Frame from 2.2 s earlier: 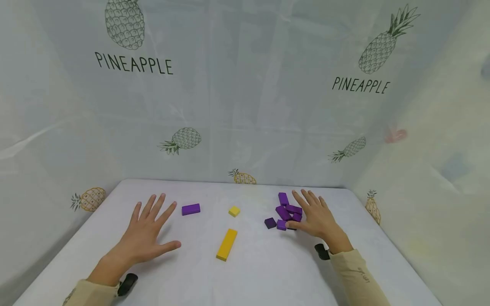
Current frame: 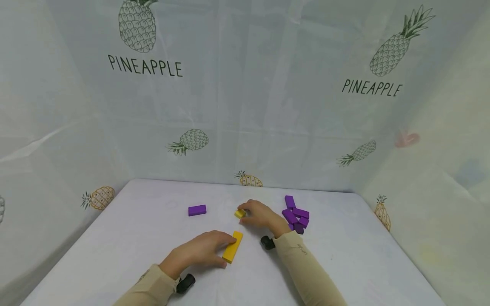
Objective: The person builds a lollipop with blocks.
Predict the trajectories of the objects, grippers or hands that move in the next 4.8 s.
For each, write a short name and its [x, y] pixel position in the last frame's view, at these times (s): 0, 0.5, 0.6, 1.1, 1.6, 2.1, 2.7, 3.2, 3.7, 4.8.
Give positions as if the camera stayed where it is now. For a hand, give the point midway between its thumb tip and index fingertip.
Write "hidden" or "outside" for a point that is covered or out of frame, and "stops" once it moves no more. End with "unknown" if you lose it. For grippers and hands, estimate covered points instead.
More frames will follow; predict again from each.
long yellow block: [233, 247] [234, 248] [234, 249] [235, 254] [235, 260] [235, 260] [237, 260] [238, 261] [238, 265] [240, 269]
small yellow square block: [240, 213] [242, 217] [243, 219] [242, 226] [240, 233] [239, 235] [238, 238] [238, 240] [239, 242] [241, 245]
left hand: [232, 258] [233, 259] [233, 260] [234, 267] [235, 275] [237, 271] [237, 271] [237, 272] [238, 276] [241, 279]
right hand: [240, 218] [243, 221] [243, 222] [243, 229] [241, 237] [239, 239] [237, 241] [237, 242] [238, 246] [242, 249]

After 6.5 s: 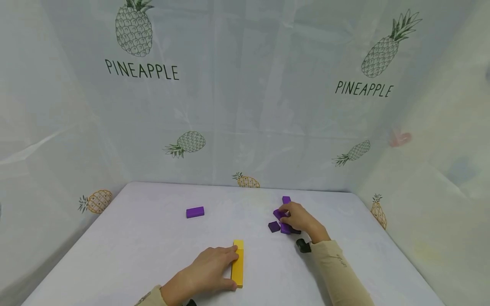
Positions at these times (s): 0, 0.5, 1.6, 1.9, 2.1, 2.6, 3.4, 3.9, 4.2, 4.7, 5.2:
purple rectangular block: [281, 216] [266, 215] [239, 232] [238, 234] stops
right hand: [281, 219] [269, 217] [239, 234] stops

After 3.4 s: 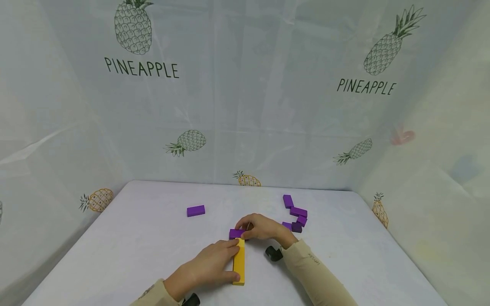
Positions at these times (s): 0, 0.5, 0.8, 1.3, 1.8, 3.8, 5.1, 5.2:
dark purple square block: hidden hidden hidden hidden hidden [270, 225] [238, 224] [237, 225]
right hand: [238, 238] [239, 239] [239, 240] [242, 237] [259, 228] [271, 229] [238, 226] [237, 226]

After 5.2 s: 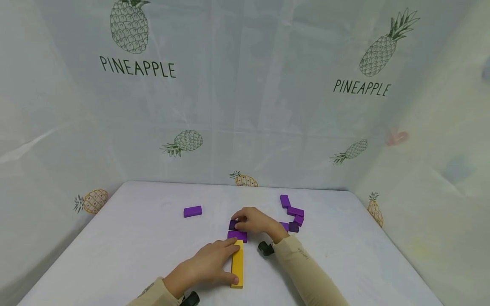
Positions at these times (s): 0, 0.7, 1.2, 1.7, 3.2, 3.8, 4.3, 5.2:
light purple square block: [284, 226] [284, 226] [284, 226] [284, 226] [284, 226] [283, 227] [281, 227] [258, 223]
right hand: [233, 226] [232, 229] [232, 229] [236, 227] [281, 227] [284, 231] [282, 230] [257, 225]

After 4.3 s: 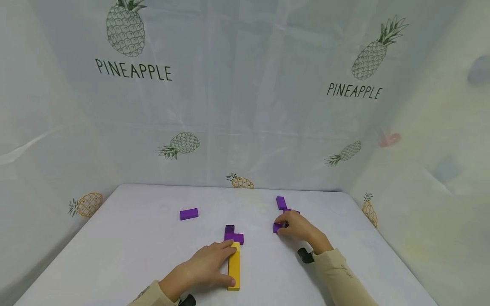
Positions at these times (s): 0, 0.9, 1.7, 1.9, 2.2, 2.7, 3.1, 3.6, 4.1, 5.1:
light purple square block: [277, 228] [254, 224] [239, 227] stops
right hand: [278, 231] [254, 226] [239, 228] [238, 229] [238, 231] [238, 232] [238, 232] [238, 232] [242, 229] [277, 201]

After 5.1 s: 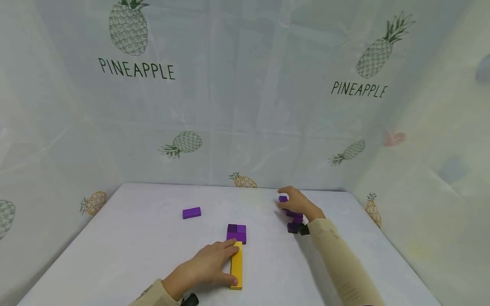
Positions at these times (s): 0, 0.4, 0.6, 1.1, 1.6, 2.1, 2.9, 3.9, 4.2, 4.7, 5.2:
purple rectangular block: [283, 201] [284, 203] [284, 202] [283, 203] [273, 205] [262, 215] [254, 225] [250, 227] stops
right hand: [280, 201] [286, 204] [285, 206] [284, 205] [275, 208] [262, 218] [254, 227] [250, 229] stops

